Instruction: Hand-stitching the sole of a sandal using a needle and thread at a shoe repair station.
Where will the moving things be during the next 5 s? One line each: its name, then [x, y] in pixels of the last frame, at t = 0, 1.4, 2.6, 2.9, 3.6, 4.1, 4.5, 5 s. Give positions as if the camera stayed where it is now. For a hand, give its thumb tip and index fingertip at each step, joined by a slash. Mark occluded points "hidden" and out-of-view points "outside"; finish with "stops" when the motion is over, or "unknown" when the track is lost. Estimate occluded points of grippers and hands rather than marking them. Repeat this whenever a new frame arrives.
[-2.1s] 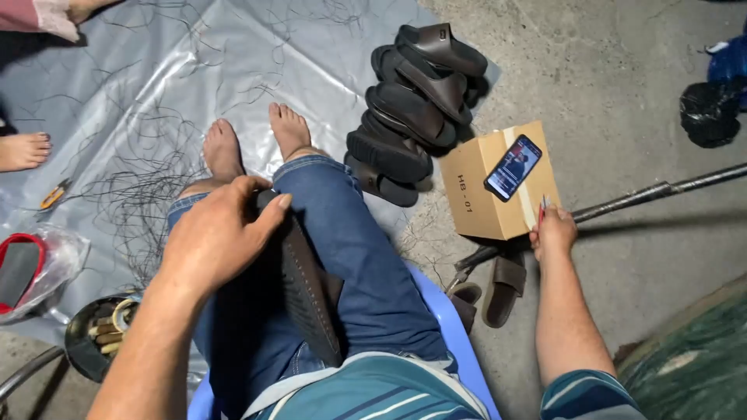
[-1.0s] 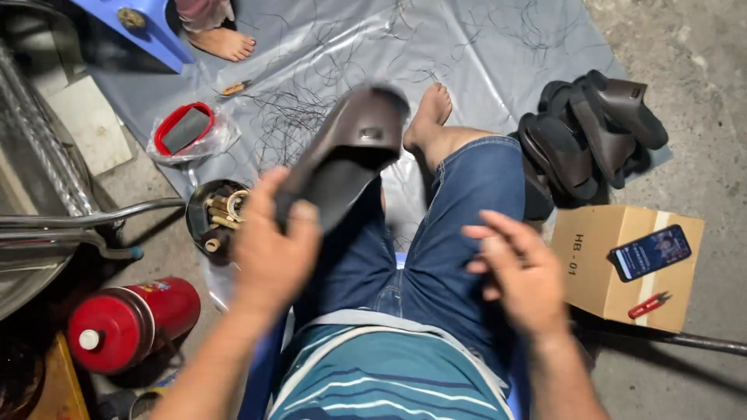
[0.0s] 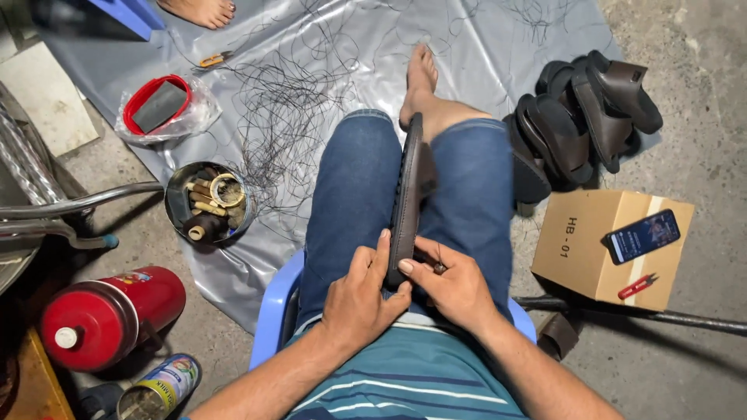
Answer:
brown sandal with black ribbed sole: [409, 198] [418, 194] [422, 187] [430, 195] [412, 194] stops
stitching awl with dark handle: [430, 261] hidden hidden hidden hidden hidden [540, 295] [464, 271]
tangle of black thread: [280, 123] [280, 123] [280, 123] [280, 123] [280, 123] [280, 123] [280, 135] [272, 148]
left hand: [405, 287]/[384, 233] [408, 281]/[407, 239] [414, 304]/[398, 229] [402, 299]/[410, 289] [371, 262]/[371, 247] [383, 284]/[427, 253] [306, 258]/[314, 216] outside
right hand: [406, 264]/[403, 240] [458, 287]/[428, 267] [405, 288]/[402, 285] [452, 285]/[437, 279] [425, 292]/[418, 262] [473, 321]/[433, 273] [515, 307]/[521, 286] [443, 272]/[437, 265]

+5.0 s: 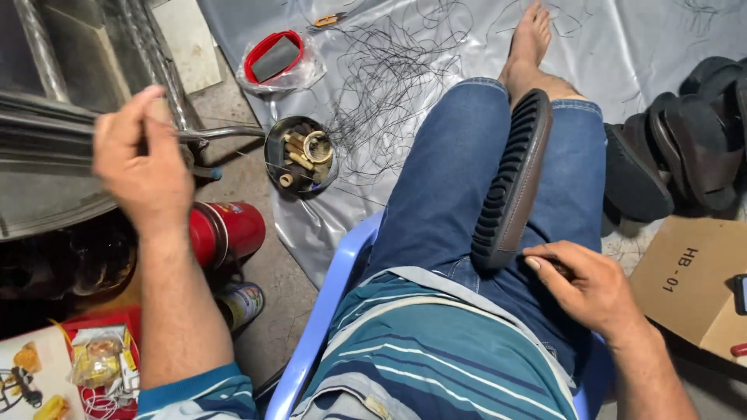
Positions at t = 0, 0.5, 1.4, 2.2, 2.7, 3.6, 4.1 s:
stitching awl with dark handle: [558, 268] [558, 264] [563, 256] [563, 247] [565, 243] [560, 244] [560, 249]
tangle of black thread: [373, 111] [361, 112] [383, 119] [378, 94] [377, 125] [376, 62] [385, 66]
left hand: [156, 108]/[155, 89] [277, 156]/[292, 142] [351, 177]/[347, 177] [270, 118]/[273, 123] [362, 181]/[335, 202] [390, 69]/[389, 95] [355, 70]/[367, 74]
right hand: [532, 264]/[526, 255] [531, 260]/[527, 254] outside/[523, 4] outside [438, 17]/outside [541, 136]/[568, 140] [532, 244]/[530, 249]

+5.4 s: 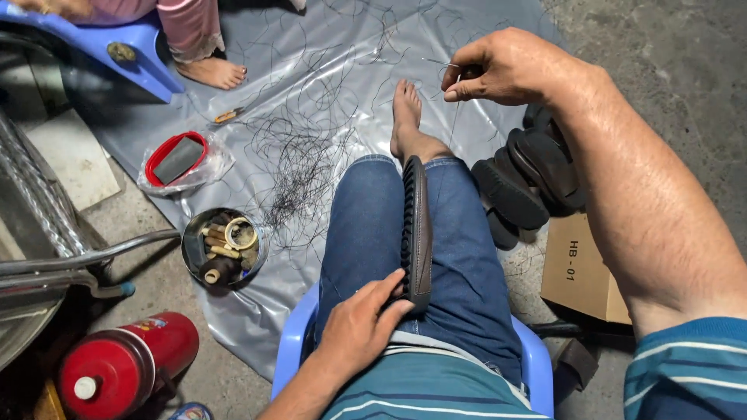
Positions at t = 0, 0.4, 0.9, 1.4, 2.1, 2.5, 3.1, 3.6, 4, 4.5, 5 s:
brown sandal with black ribbed sole: [416, 233] [414, 234] [414, 227] [415, 225] [419, 223] [419, 220] [421, 214] [422, 222] stops
stitching awl with dark handle: [465, 72] [444, 90] [544, 239] hidden hidden hidden hidden hidden hidden hidden [481, 290]
left hand: [407, 306]/[402, 272] [393, 318]/[399, 307] [407, 305]/[406, 258] [412, 301]/[411, 252] [417, 302]/[418, 256] [422, 298]/[423, 256] [422, 295]/[420, 251] [384, 319]/[386, 313] [404, 285]/[400, 265] [404, 297]/[421, 264] [420, 302]/[421, 260]
right hand: [447, 99]/[449, 93] [429, 113]/[433, 109] [519, 248]/[537, 243] [449, 326]/[435, 278] [465, 296]/[432, 280] [459, 306]/[434, 279] [442, 288]/[429, 281] [449, 288]/[441, 281] [445, 295]/[436, 283] [539, 307]/[496, 267] [450, 294]/[448, 280]

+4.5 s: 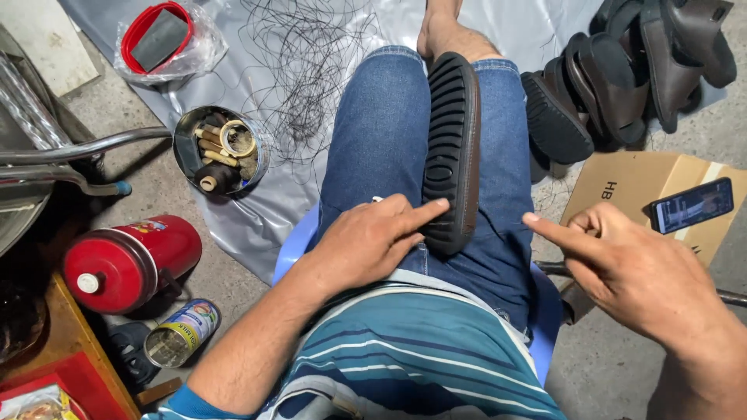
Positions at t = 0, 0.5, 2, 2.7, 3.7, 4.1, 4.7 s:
brown sandal with black ribbed sole: [451, 152] [450, 148] [443, 151] [445, 157] [438, 155] [411, 180] [411, 180]
stitching awl with dark handle: hidden [512, 240] [498, 247] [478, 227] [492, 229] [490, 223] [314, 47]
tangle of black thread: [306, 93] [306, 93] [306, 93] [306, 93] [292, 149] [234, 120] [150, 98]
left hand: [418, 238]/[444, 203] [438, 247]/[447, 198] [420, 258]/[431, 255] [410, 247]/[428, 225] [382, 238]/[403, 217] outside unknown
right hand: [575, 266]/[533, 214] [474, 240]/[473, 224] [478, 249]/[476, 217] [452, 218]/[453, 213] [461, 225]/[458, 218] [460, 225]/[458, 218] [285, 70]/[287, 53]

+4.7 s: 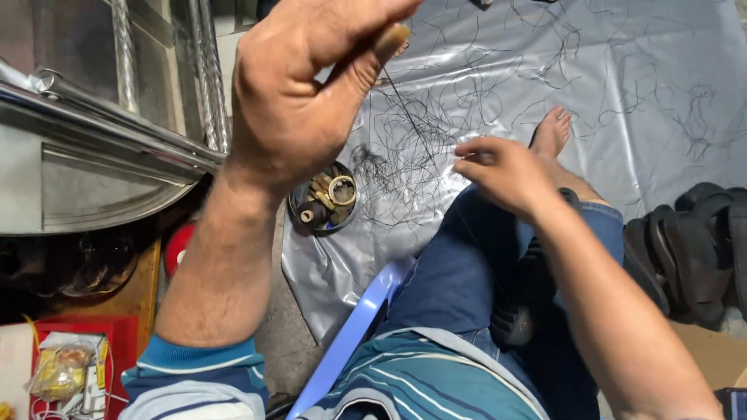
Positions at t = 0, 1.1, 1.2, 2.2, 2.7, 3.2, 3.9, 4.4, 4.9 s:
stitching awl with dark handle: [481, 157] [433, 154] [439, 147] [537, 118] [485, 91] [568, 151] [610, 160] [444, 233] [366, 266]
tangle of black thread: [379, 157] [413, 176] [413, 175] [405, 136] [436, 162] [449, 166] [427, 215] [324, 196] [329, 265]
left hand: [400, 38]/[408, 2] [397, 170]/[400, 145] [394, 167]/[398, 146] [349, 158]/[352, 141] [452, 167]/[446, 149] [444, 171]/[446, 165] [445, 224]/[449, 193] [308, 200]/[309, 198] [309, 260]/[312, 258]
right hand: [455, 166]/[457, 154] [416, 123]/[417, 122] [425, 117]/[426, 115] [549, 28]/[526, 55] [445, 51]/[441, 84] [563, 73]/[537, 96] [583, 117]/[556, 145] [548, 234]/[525, 185] [334, 265]/[329, 250]

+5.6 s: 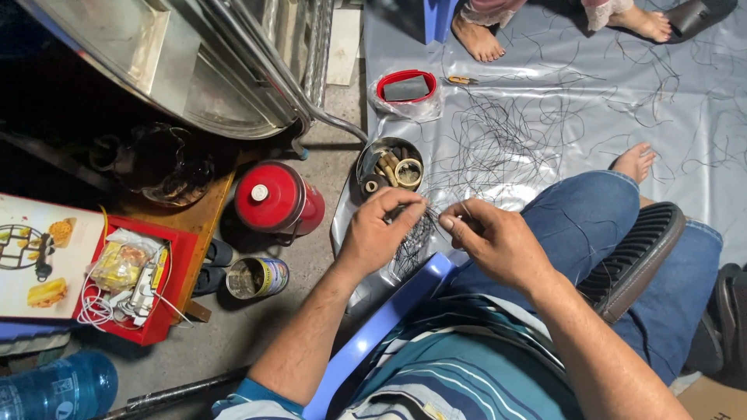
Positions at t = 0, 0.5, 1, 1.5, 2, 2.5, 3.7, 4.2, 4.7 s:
stitching awl with dark handle: [473, 224] [444, 241] [469, 221] [481, 226] hidden hidden [641, 136] [555, 179] [482, 215]
tangle of black thread: [418, 233] [367, 247] [395, 246] [395, 248] [348, 232] [405, 255] [290, 174] [357, 216] [424, 227]
left hand: [421, 209]/[422, 201] [356, 196]/[354, 196] [396, 246]/[395, 203] [384, 225]/[386, 217] [327, 203]/[330, 199] [388, 262]/[403, 232] [245, 178]/[251, 160] [338, 184]/[351, 175] [395, 190]/[413, 182]
right hand: [445, 223]/[446, 223] [425, 250]/[433, 247] [444, 218]/[445, 218] [455, 224]/[456, 224] [481, 239]/[484, 237] [431, 257]/[427, 252] [581, 124]/[595, 130] [514, 180]/[515, 158] [448, 219]/[448, 200]

